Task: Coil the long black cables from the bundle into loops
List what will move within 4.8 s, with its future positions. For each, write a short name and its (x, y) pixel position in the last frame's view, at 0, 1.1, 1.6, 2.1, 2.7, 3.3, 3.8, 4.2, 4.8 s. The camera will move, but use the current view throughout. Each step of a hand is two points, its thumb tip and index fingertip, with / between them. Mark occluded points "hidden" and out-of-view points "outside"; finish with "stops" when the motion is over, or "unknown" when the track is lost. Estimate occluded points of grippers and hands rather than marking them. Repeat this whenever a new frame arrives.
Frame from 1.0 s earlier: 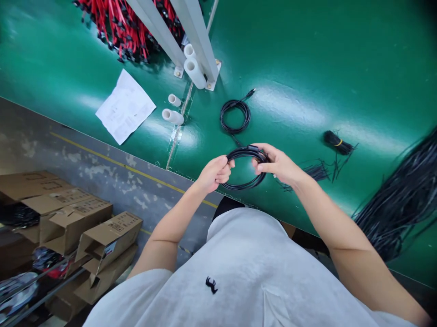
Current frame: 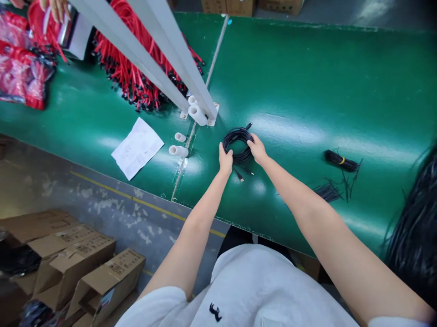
black cable: hidden (317, 266) (349, 316) (419, 321) (253, 301) outside (309, 294) (262, 294) (280, 310)
left hand: (229, 150)/(220, 140) (308, 271)/(310, 269) (335, 320)/(326, 317) (317, 297)/(308, 297) outside outside outside outside outside
right hand: (242, 140)/(244, 131) (325, 258)/(323, 254) unknown

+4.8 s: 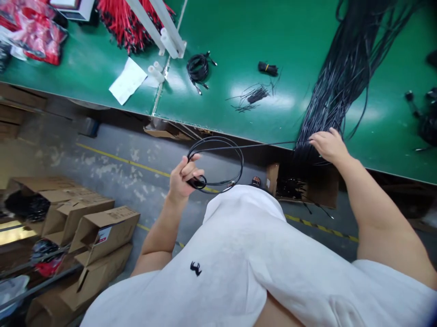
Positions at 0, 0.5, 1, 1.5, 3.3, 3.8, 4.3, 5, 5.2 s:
black cable: (216, 162) (246, 177) (226, 181) (198, 174) (134, 194) (211, 178) (240, 158) outside outside
left hand: (187, 154)/(196, 157) (241, 181)/(242, 184) (223, 188)/(226, 198) (209, 169)/(215, 163) unknown
right hand: (307, 140)/(307, 141) (255, 175)/(260, 178) (272, 150)/(277, 151) (259, 188)/(266, 186) (206, 173)/(209, 177) (222, 180)/(223, 182) (245, 172)/(245, 164) outside outside

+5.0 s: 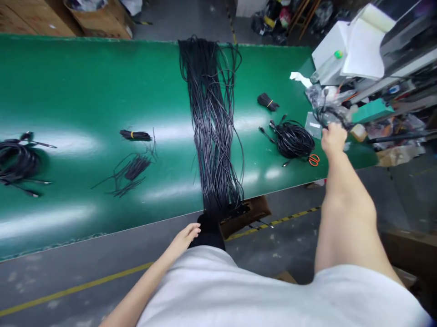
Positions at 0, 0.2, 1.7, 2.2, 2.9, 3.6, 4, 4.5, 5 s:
black cable: (330, 115) (301, 135) hidden hidden hidden hidden hidden hidden hidden
black cable: hidden hidden (276, 250) (178, 220) (144, 268) (111, 315) (123, 288) (134, 289) (135, 296)
left hand: (199, 229)/(200, 226) (203, 228)/(199, 220) (219, 282)/(219, 282) (144, 275)/(149, 273) outside/(95, 310) outside (141, 305)/(151, 292) outside outside
right hand: (320, 131)/(324, 130) (301, 145)/(302, 144) unknown

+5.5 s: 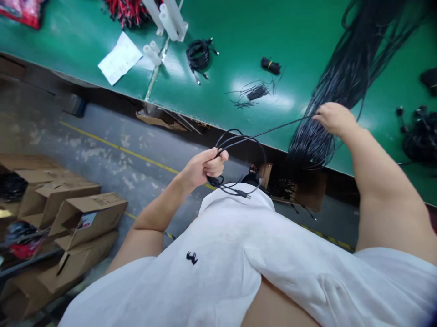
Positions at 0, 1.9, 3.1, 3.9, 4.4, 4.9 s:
black cable: (239, 162) (188, 146) (308, 151) outside outside hidden
left hand: (223, 147)/(227, 157) (206, 153)/(210, 153) (310, 138)/(301, 150) (275, 162)/(275, 162) (274, 175)/(274, 171) (277, 167)/(274, 174)

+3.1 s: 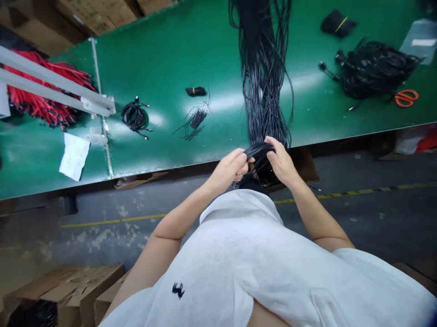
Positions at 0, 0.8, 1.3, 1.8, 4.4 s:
black cable: (257, 154) outside (383, 70) hidden hidden
black cable: hidden hidden hidden (248, 165) (214, 201)
left hand: (245, 151)/(248, 160) (249, 165)/(250, 164) (258, 174)/(257, 170) (251, 171)/(253, 178) (199, 199)/(204, 193)
right hand: (269, 153)/(266, 140) (428, 48)/(424, 56) (377, 88)/(394, 77) (251, 188)/(249, 184) (236, 202)/(242, 202)

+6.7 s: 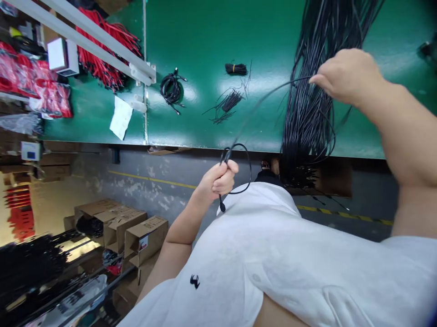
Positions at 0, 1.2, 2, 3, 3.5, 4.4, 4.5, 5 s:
black cable: (237, 163) (214, 176) (228, 187) (216, 188) (217, 189) (218, 180) (218, 179) (221, 163)
left hand: (222, 155)/(226, 167) (186, 166)/(200, 163) (210, 179)/(218, 190) (208, 181)/(213, 188) (209, 182)/(219, 184) (207, 181)/(213, 184) (207, 181)/(212, 182) (203, 182)/(207, 189)
right hand: (305, 86)/(312, 99) (262, 127)/(266, 132) (221, 175)/(228, 175) (214, 170)/(212, 172) (214, 170)/(212, 173) (217, 164)/(220, 165) (217, 159)/(222, 161) (221, 140)/(228, 147)

